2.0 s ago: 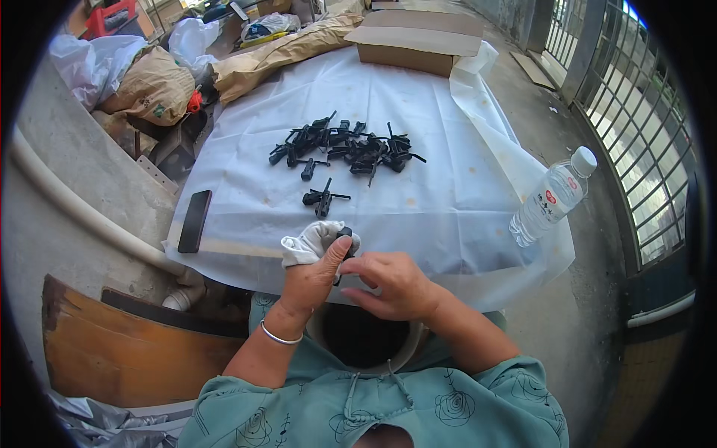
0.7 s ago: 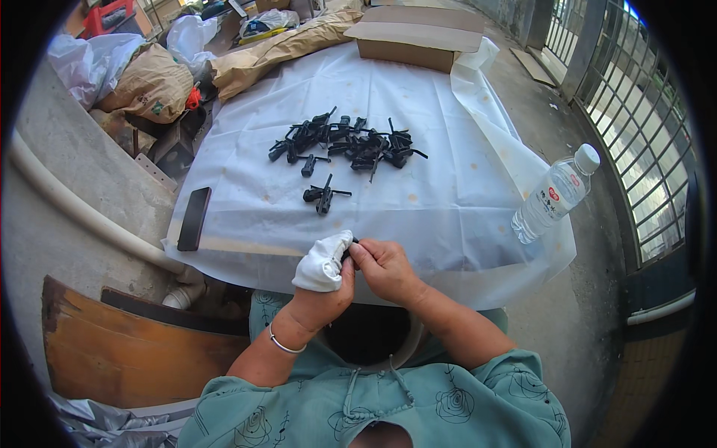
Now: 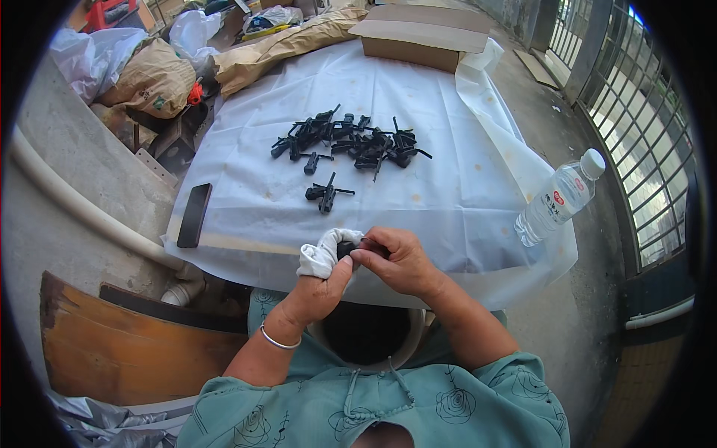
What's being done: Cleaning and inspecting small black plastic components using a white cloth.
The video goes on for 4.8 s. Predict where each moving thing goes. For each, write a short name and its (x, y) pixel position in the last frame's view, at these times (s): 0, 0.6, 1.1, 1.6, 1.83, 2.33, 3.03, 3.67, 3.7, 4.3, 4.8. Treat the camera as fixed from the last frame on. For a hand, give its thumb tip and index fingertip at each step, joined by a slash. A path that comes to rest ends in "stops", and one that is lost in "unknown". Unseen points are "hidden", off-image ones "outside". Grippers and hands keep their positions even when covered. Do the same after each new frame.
small metal trimming blade: (367, 248) (372, 238) (375, 230) (365, 247) (363, 246) (364, 234) (367, 248) (366, 234) (366, 233) (366, 220) hidden
black plastic component: (346, 250) (358, 288) hidden hidden hidden hidden hidden hidden hidden hidden hidden
black plastic component: (314, 193) (314, 193) (328, 210) (352, 225) (355, 223) (354, 237) (335, 226) (350, 244) (347, 247) hidden hidden
black plastic component: (327, 202) (327, 202) (345, 216) (346, 215) (347, 215) (348, 214) (348, 214) (348, 214) (348, 214) (344, 217) (343, 236)
left hand: (349, 261)/(357, 241) (348, 271)/(347, 248) (321, 218)/(320, 205) (352, 243)/(341, 221) (353, 237)/(347, 212) (355, 253)/(355, 230) (344, 240)/(343, 215) (351, 255)/(355, 237) (351, 257)/(355, 239) (295, 237)/(306, 232) (343, 243)/(346, 230)
right hand: (356, 253)/(361, 253) (369, 272)/(379, 279) (365, 238)/(372, 235) (358, 248)/(365, 264) (356, 252)/(364, 266) (362, 241)/(370, 248) (367, 254)/(367, 249) (352, 250)/(362, 259) (350, 251)/(361, 261) (354, 233)/(359, 214) (343, 257)/(351, 246)

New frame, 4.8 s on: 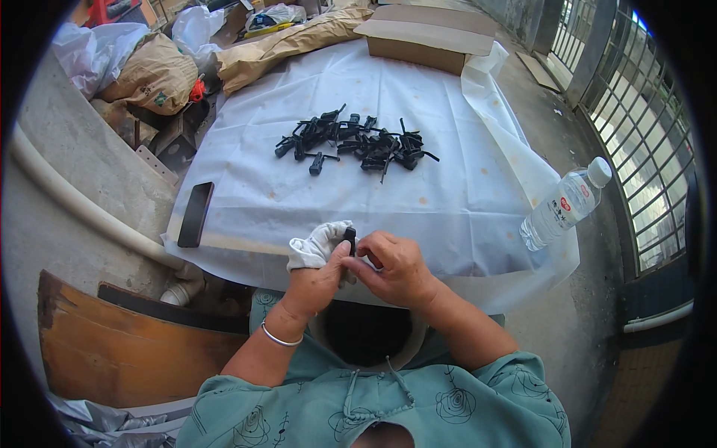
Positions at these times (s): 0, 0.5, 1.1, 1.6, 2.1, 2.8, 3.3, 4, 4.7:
small metal trimming blade: hidden hidden (363, 255) (359, 243) (378, 238) (403, 231) (392, 240) (373, 254) (371, 260)
black plastic component: (350, 239) (349, 246) (329, 237) (342, 246) (364, 284) hidden hidden hidden hidden
pile of black plastic components: (356, 141) (356, 141) (356, 141) (356, 141) (356, 141) (381, 161) (385, 173) stops
black plastic component: hidden hidden hidden hidden hidden hidden (347, 225) (340, 241) (354, 262)
left hand: (348, 245)/(351, 232) (348, 255)/(348, 233) (335, 242)/(336, 222) (348, 260)/(354, 242) (351, 283)/(355, 244) (352, 157)/(344, 150) (326, 167)/(328, 159) (356, 254)/(345, 224) (349, 266)/(346, 241)
right hand: (349, 260)/(357, 249) (353, 247)/(359, 257) (361, 258)/(362, 252) (360, 248)/(364, 250) (379, 264)/(394, 271) (389, 228)/(399, 236) (377, 230)/(389, 228) (362, 257)/(374, 262) (355, 261)/(369, 263)

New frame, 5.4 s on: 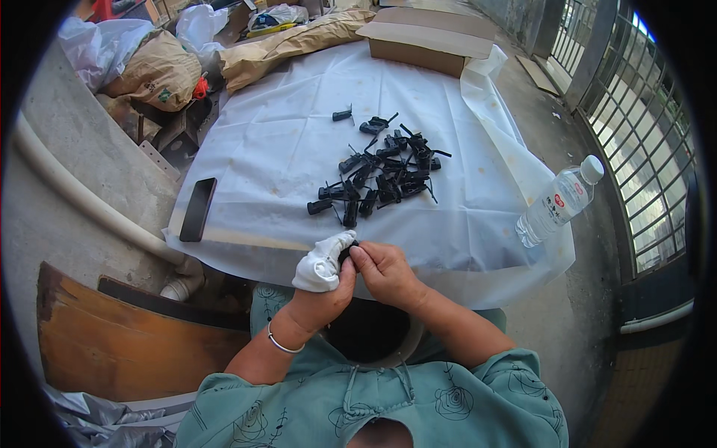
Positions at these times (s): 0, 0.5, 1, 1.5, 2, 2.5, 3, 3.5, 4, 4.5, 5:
small metal trimming blade: (366, 257) (362, 258) (364, 256) hidden hidden hidden hidden hidden hidden (359, 253) (358, 241)
black plastic component: (347, 251) (328, 240) (343, 254) (339, 253) (344, 284) hidden hidden hidden hidden hidden hidden
black plastic component: (318, 206) (318, 206) (318, 206) (318, 206) (318, 206) (316, 207) (325, 232) (352, 242) (350, 248) (336, 239) (341, 247)
left hand: (348, 259)/(348, 237) (335, 248)/(335, 225) (341, 259)/(351, 235) (342, 263)/(347, 244) (348, 283)/(350, 258) (310, 215)/(307, 193) (330, 241)/(325, 221) (345, 246)/(344, 233) (352, 257)/(352, 238) (342, 246)/(342, 226) (348, 256)/(354, 238)
right hand: (351, 252)/(355, 263) (360, 264)/(362, 255) (355, 259)/(360, 253) (346, 255)/(355, 263) (344, 233)/(366, 234) (353, 224)/(368, 216) (352, 240)/(359, 236) (349, 255)/(370, 255) (356, 250)/(363, 259) (361, 254)/(365, 256) (356, 249)/(364, 255)

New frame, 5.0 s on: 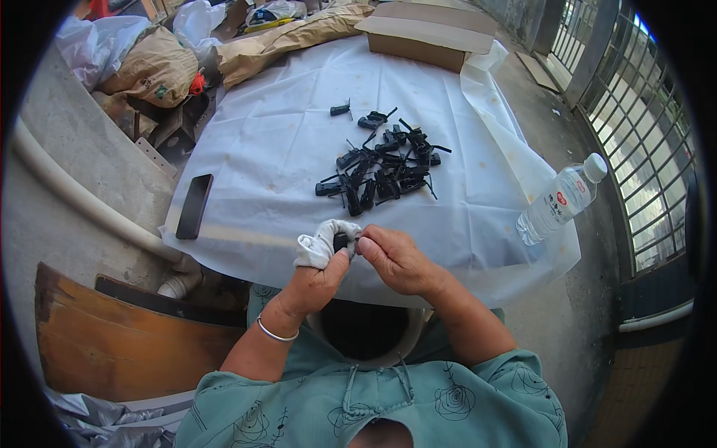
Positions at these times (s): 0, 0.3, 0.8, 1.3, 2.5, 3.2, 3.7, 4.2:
black plastic component: (353, 203) (353, 203) (353, 204) (355, 244) (343, 240) (341, 240) hidden hidden
black plastic component: (327, 189) (327, 189) (327, 189) (327, 189) (327, 189) (327, 189) (327, 189) (330, 206)
left hand: (347, 252)/(354, 234) (349, 257)/(353, 240) (327, 232)/(330, 214) (350, 248)/(359, 230) (344, 246)/(341, 223) (345, 251)/(351, 235) (349, 267)/(348, 243) (325, 213)/(322, 200)
right hand: (356, 245)/(364, 251) (351, 249)/(357, 260) (350, 218)/(367, 211) (358, 253)/(363, 240) (350, 243)/(354, 254) (355, 247)/(362, 251) (369, 255)/(382, 268) (360, 235)/(374, 230)

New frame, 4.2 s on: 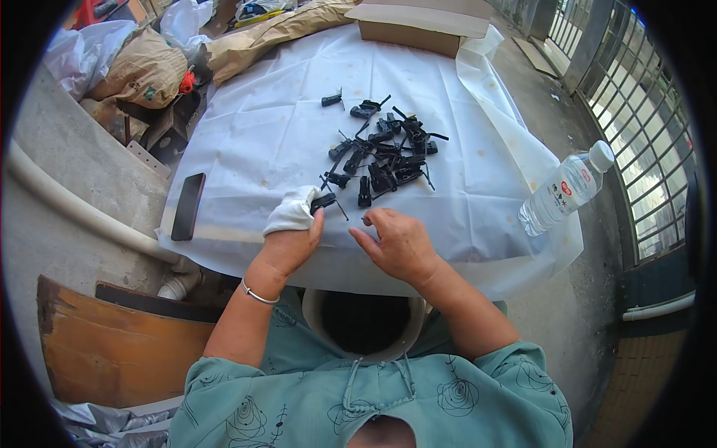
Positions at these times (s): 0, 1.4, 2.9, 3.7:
black plastic component: (323, 202) (346, 237) (348, 256) hidden
black plastic component: (337, 179) (337, 179) (337, 179) (347, 218)
left hand: (319, 208)/(315, 194) (349, 246)/(347, 222) (350, 260)/(352, 239) (342, 218)/(343, 204)
right hand: (355, 230)/(369, 224) (351, 236)/(356, 249) (353, 255)/(363, 265) (350, 244)/(358, 236)

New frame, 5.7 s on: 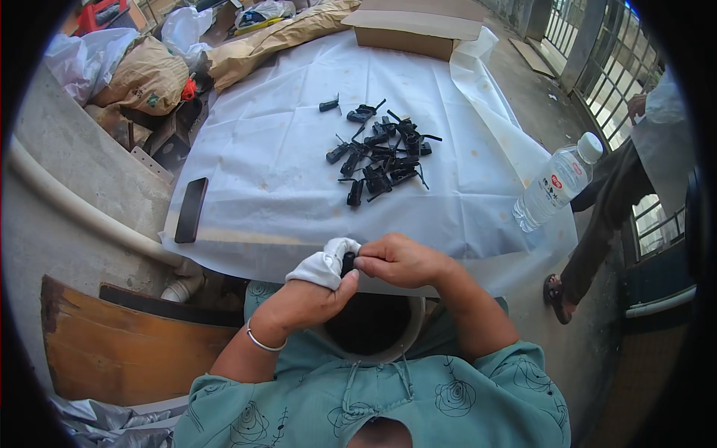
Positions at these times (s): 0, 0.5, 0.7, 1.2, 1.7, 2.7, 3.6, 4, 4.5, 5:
small metal trimming blade: hidden (389, 224) (374, 229) hidden hidden hidden (387, 221) (386, 228) (384, 236) hidden
black plastic component: (355, 194) (356, 191) (351, 195) (362, 229) (355, 233) (353, 232) hidden hidden hidden hidden
black plastic component: hidden hidden hidden hidden hidden hidden (355, 190) (373, 215) (374, 211) (371, 221)
left hand: (350, 270)/(352, 242) (345, 189)/(360, 172) (353, 207)/(347, 190) (366, 245)/(368, 223) (356, 238)/(358, 215) (355, 240)/(360, 225) (354, 195)/(356, 182) (367, 218)/(373, 208) (370, 218)/(373, 203) (373, 236)/(373, 214)
right hand: (359, 261)/(370, 267) (378, 225)/(388, 227) (363, 237)/(368, 229) (360, 227)/(370, 236) (360, 232)/(362, 244) (359, 238)/(364, 248) (377, 225)/(389, 228) (378, 225)/(389, 223) (368, 234)/(378, 229) (379, 229)/(380, 236)

